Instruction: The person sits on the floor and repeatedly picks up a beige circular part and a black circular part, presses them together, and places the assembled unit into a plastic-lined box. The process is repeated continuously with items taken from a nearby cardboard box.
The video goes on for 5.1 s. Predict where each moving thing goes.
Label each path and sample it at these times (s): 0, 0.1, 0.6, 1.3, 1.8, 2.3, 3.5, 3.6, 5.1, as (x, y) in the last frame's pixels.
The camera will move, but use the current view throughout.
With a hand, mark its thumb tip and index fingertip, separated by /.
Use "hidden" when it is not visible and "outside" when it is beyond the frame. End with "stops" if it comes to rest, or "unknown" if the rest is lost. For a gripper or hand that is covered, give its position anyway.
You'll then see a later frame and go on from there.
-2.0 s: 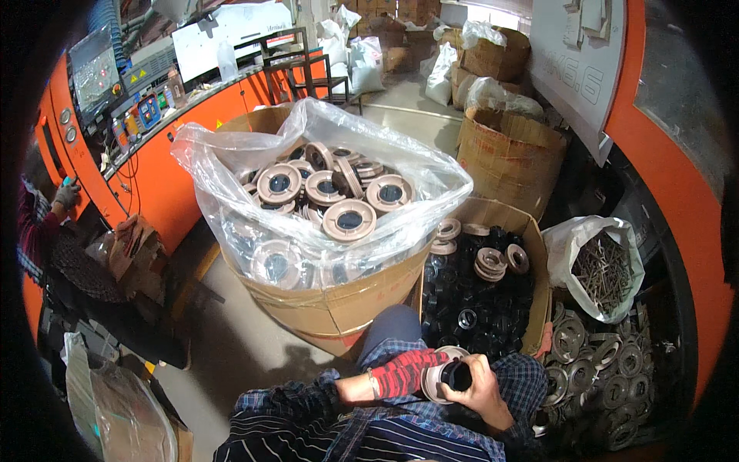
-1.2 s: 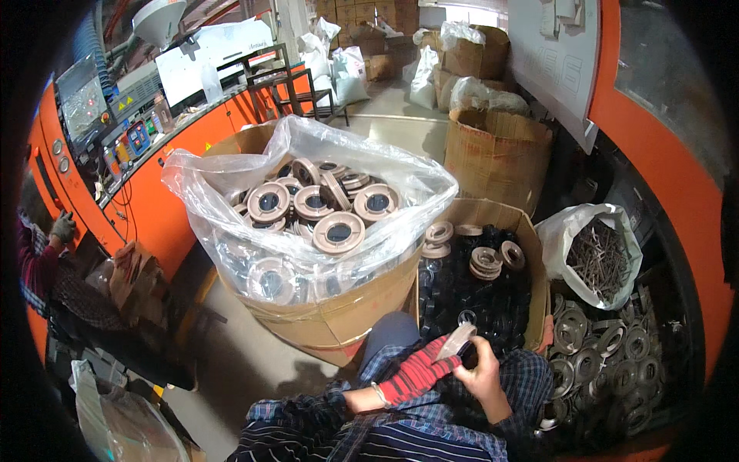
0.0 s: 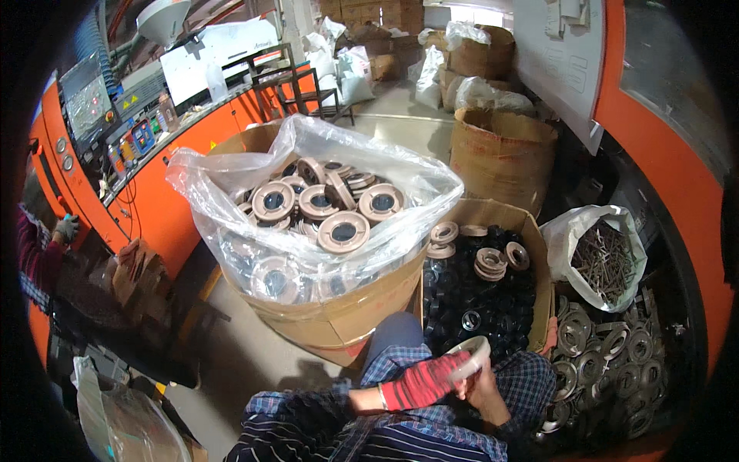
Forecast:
beige plastic ring: (468, 358) (455, 349) (446, 323) (441, 312) (438, 304) (466, 324) (421, 378) (423, 379) (447, 309)
black round insert: (464, 355) (464, 354) hidden hidden (440, 286) (469, 315) (422, 369) (424, 371) hidden
left hand: (459, 377)/(462, 350) (451, 366)/(452, 346) (407, 350)/(429, 322) (326, 188)/(338, 168) (405, 300)/(420, 275) (445, 333)/(447, 298) (427, 377)/(433, 355) (429, 375)/(436, 358) (420, 338)/(426, 305)
right hand: (484, 351)/(458, 353) (467, 363)/(469, 351) (474, 356)/(436, 378) (436, 395)/(439, 395) (491, 310)/(461, 306) (505, 318)/(488, 310) (434, 365)/(446, 361) (435, 367)/(445, 360) (472, 356)/(446, 380)

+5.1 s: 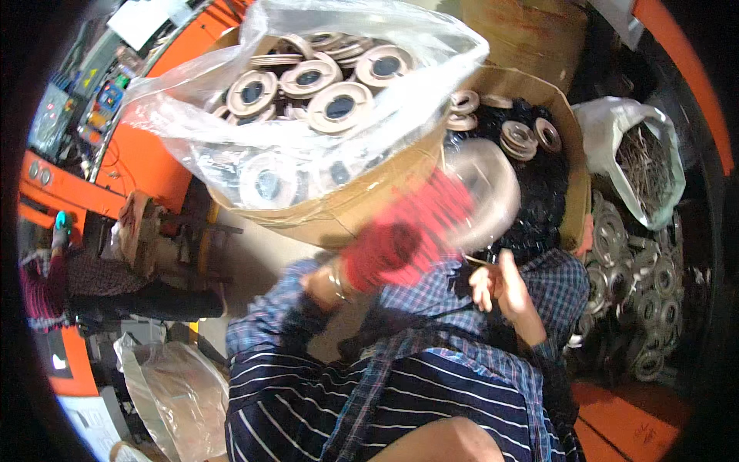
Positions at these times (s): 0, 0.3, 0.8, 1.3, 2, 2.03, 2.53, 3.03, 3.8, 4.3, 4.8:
beige plastic ring: (476, 194) (252, 93) stops
beige plastic ring: (518, 135) (518, 135) (517, 134) (537, 179) (450, 233) (451, 234) (472, 223) (477, 233) (483, 241) (489, 247) (493, 253)
black round insert: hidden hidden hidden hidden (507, 203) (507, 202) (486, 224) (490, 239) hidden hidden hidden
beige plastic ring: (517, 149) (517, 149) (509, 147) (526, 197) (511, 196) stops
left hand: (448, 237)/(454, 193) (334, 120)/(313, 77) (483, 277)/(492, 265) (482, 234)/(475, 208) (444, 231)/(449, 217) (443, 231)/(450, 217) (476, 258)/(467, 221) (477, 264)/(474, 226) (480, 272)/(484, 239) (484, 279)/(488, 243) (483, 289)/(495, 253)
right hand: (505, 253)/(475, 281) (489, 238)/(486, 251) (509, 161)/(514, 142) (532, 182)/(532, 184) (506, 219)/(509, 218) (506, 215)/(510, 216) (484, 236)/(492, 213) (486, 236)/(492, 232) (499, 237)/(479, 249) (500, 245)/(489, 245) (504, 254)/(484, 247)

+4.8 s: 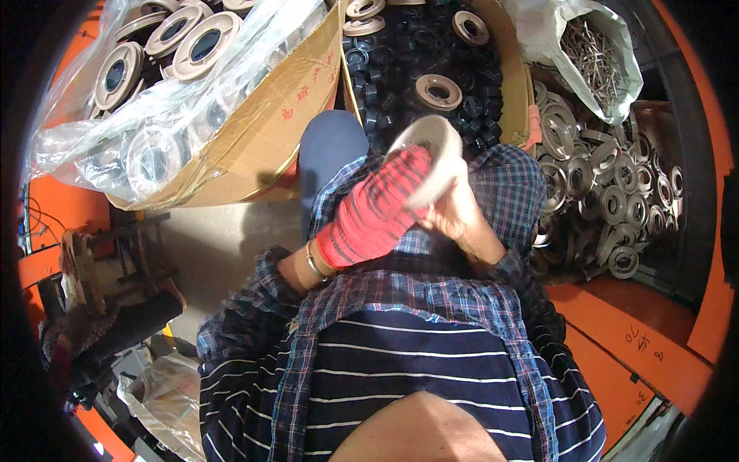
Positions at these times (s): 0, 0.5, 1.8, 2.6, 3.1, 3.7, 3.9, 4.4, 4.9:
beige plastic ring: (426, 161) (100, 54) (122, 70) stops
beige plastic ring: (438, 92) (436, 89) (385, 153) (408, 148) (411, 155) (116, 43) (151, 68) stops
black round insert: hidden hidden (403, 153) (424, 154) (428, 159) (110, 43) (149, 68) stops
beige plastic ring: (470, 28) (470, 28) (470, 28) (470, 28) (470, 28) (470, 28) (470, 25) (465, 24) (445, 82)
left hand: (422, 207)/(426, 162) (136, 43)/(105, 26) (379, 168)/(385, 141) (413, 189)/(408, 147) (414, 191)/(402, 151) (141, 53)/(105, 33) (283, 155)/(266, 105) (369, 188)/(372, 161) (372, 170)/(373, 150)
right hand: (440, 159)/(412, 155) (424, 108)/(433, 94) (402, 175)/(411, 124) (423, 162)/(417, 142) (414, 166)/(427, 146) (442, 62)/(448, 69) (455, 42)/(469, 34) (463, 29)/(465, 26) (446, 84)/(444, 83)

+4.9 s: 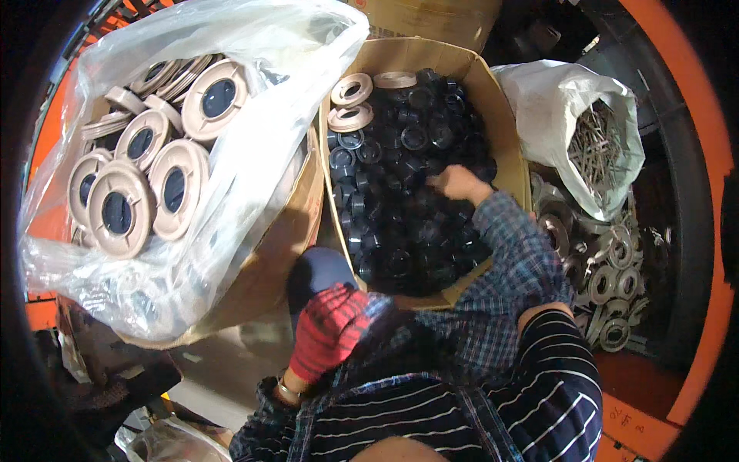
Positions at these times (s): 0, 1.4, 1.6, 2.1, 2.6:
beige plastic ring: (436, 181) (363, 368) (353, 363) (389, 383) (390, 366)
black round insert: hidden hidden (408, 271) (408, 337) (411, 326)
left hand: (362, 319)/(362, 303) (351, 345)/(354, 321) (356, 340)/(351, 313) (386, 357)/(382, 321) (390, 350)/(385, 314)
right hand: (437, 179)/(436, 177) (422, 241)/(428, 236) (422, 272)/(423, 261) (392, 352)/(411, 312) (394, 339)/(416, 294)

